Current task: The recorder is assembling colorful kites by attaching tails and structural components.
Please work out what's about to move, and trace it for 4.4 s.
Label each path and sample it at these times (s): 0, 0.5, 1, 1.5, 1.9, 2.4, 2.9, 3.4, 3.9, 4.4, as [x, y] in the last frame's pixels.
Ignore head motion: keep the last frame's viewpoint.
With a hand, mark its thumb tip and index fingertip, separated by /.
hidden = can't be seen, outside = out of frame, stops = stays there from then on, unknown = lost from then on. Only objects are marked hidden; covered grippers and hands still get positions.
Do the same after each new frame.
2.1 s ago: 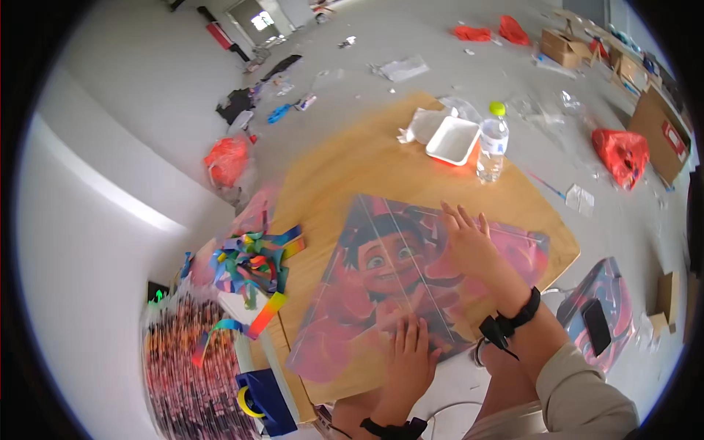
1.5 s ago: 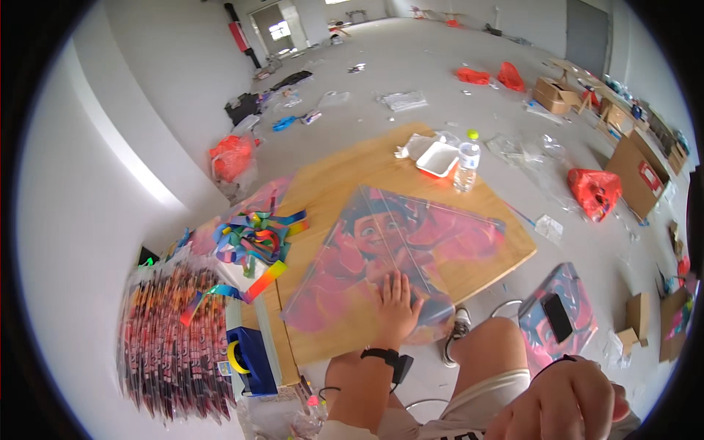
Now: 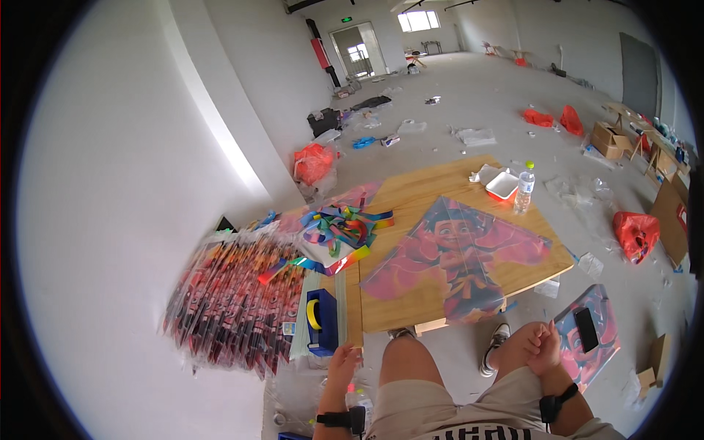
left hand: [355, 349]/[355, 345] [389, 284]/[383, 276] [335, 266]/[332, 265] [318, 246]/[317, 243] [309, 226]/[310, 217] [305, 249]/[305, 241] [301, 239]/[297, 235] [292, 230]/[290, 224] [303, 233]/[300, 227] [297, 240]/[295, 232]
right hand: [552, 319]/[540, 334] [548, 313]/[538, 327] [548, 316]/[540, 325] [545, 317]/[537, 326] [536, 321]/[531, 330] [535, 327]/[532, 331] [533, 321]/[526, 329] stops

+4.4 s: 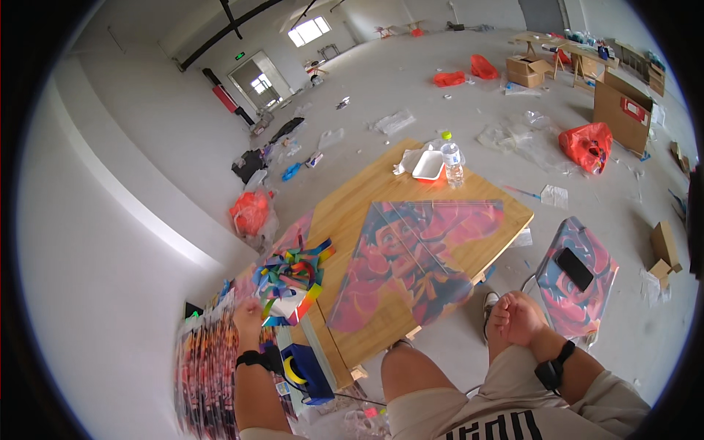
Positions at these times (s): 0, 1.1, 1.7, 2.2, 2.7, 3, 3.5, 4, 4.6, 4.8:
rainbow ribbon tail: hidden [275, 310] [352, 386] [376, 436] outside [393, 430] [380, 425] [370, 429] [407, 392] [433, 378]
rainbow ribbon tail: hidden hidden [395, 362] [415, 360] [398, 322] [362, 304] [315, 313] stops
left hand: [254, 304]/[250, 297] [275, 319]/[258, 292] [339, 407]/[314, 379] outside outside outside outside outside/[337, 436] [420, 422]/[411, 408] [436, 415]/[423, 394]
right hand: [511, 296]/[508, 307] [447, 329]/[437, 314] [389, 340]/[384, 330] [426, 300]/[409, 300] [366, 269]/[358, 269] [319, 285]/[315, 285] [277, 301]/[274, 298] [334, 347]/[333, 350] [402, 365]/[391, 374] [423, 355]/[414, 353]

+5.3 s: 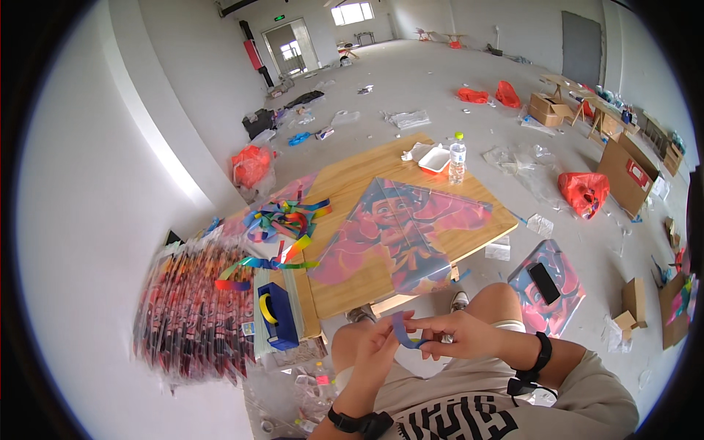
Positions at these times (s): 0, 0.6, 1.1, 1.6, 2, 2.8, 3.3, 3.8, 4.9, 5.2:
rainbow ribbon tail: [407, 339] [414, 348] [415, 343] [441, 346] [484, 305] [465, 326] [458, 327] [457, 330] [412, 376] [417, 372]
left hand: [401, 330]/[411, 320] [400, 331]/[396, 324] [417, 339]/[408, 324] [386, 341]/[381, 322] [327, 355]/[334, 346] [267, 325]/[280, 333] [274, 341]/[279, 344] [281, 346]/[284, 349] [377, 341]/[358, 315] [381, 341]/[369, 328]
right hand: [427, 350]/[404, 324] [427, 350]/[413, 328] [421, 336]/[419, 329] [452, 293]/[451, 294] [507, 238]/[507, 240] [486, 291]/[488, 287] [480, 293]/[482, 290] [477, 295]/[479, 293] [402, 354]/[403, 352] [409, 354]/[410, 349]

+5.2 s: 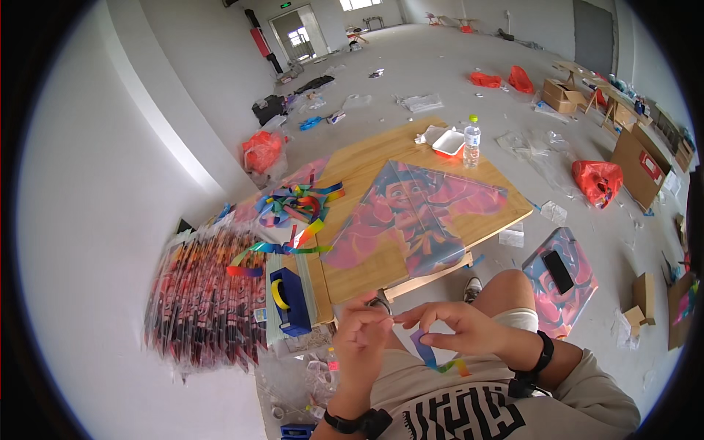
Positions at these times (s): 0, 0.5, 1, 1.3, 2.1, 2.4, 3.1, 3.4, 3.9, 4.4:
rainbow ribbon tail: [430, 361] [430, 355] [439, 343] [436, 345] [435, 344] [436, 346] [435, 344] [432, 348] [433, 349] [428, 354]
left hand: [395, 328]/[383, 314] [410, 334]/[392, 304] [381, 330]/[400, 323] [386, 325]/[406, 319] [389, 328]/[403, 316] [388, 329]/[402, 316] [387, 329]/[402, 315] [386, 330]/[400, 315] [405, 333]/[395, 318] [408, 332]/[383, 299]
right hand: [423, 341]/[424, 337] [418, 339]/[418, 332] [426, 328]/[425, 324] [424, 331]/[422, 325] [422, 332]/[421, 328] [422, 333]/[421, 328] [421, 325]/[418, 324] [416, 327]/[416, 326] [418, 334]/[416, 331] [415, 316]/[414, 306]

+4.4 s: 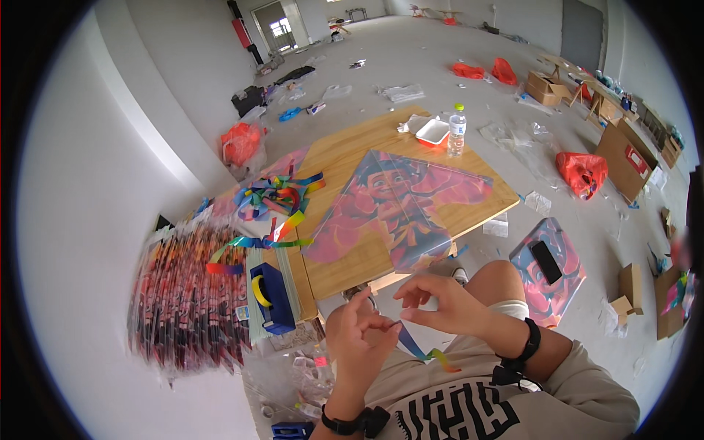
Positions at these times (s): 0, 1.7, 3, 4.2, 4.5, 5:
rainbow ribbon tail: [420, 352] [349, 286] [348, 291] stops
left hand: [398, 330]/[370, 296] [361, 292]/[369, 295] [350, 298]/[356, 301] stops
right hand: [405, 313]/[403, 302] [338, 252]/[340, 250] [338, 258]/[340, 256] stops

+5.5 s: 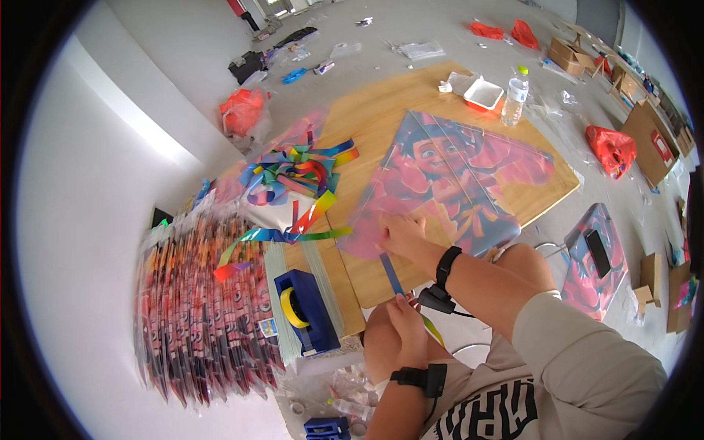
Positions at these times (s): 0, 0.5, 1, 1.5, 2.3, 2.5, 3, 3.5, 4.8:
rainbow ribbon tail: [319, 235] [319, 235] [319, 235] [319, 235] [319, 235] [319, 235] [317, 237] [250, 240] [559, 361]
left hand: [398, 296]/[405, 297] [415, 289]/[408, 287] [408, 299]/[382, 297] [426, 301]/[425, 295] [431, 292]/[429, 287] [369, 265]/[366, 261] [326, 256]/[326, 244] [286, 211]/[274, 200] [473, 347]/[458, 320]
right hand: [379, 248]/[387, 234] [396, 240]/[401, 231] [503, 284]/[500, 282] [526, 269]/[522, 270] [539, 251]/[534, 262] [532, 255]/[526, 264] [539, 248]/[533, 259] [528, 246]/[521, 257] [529, 322]/[531, 316]

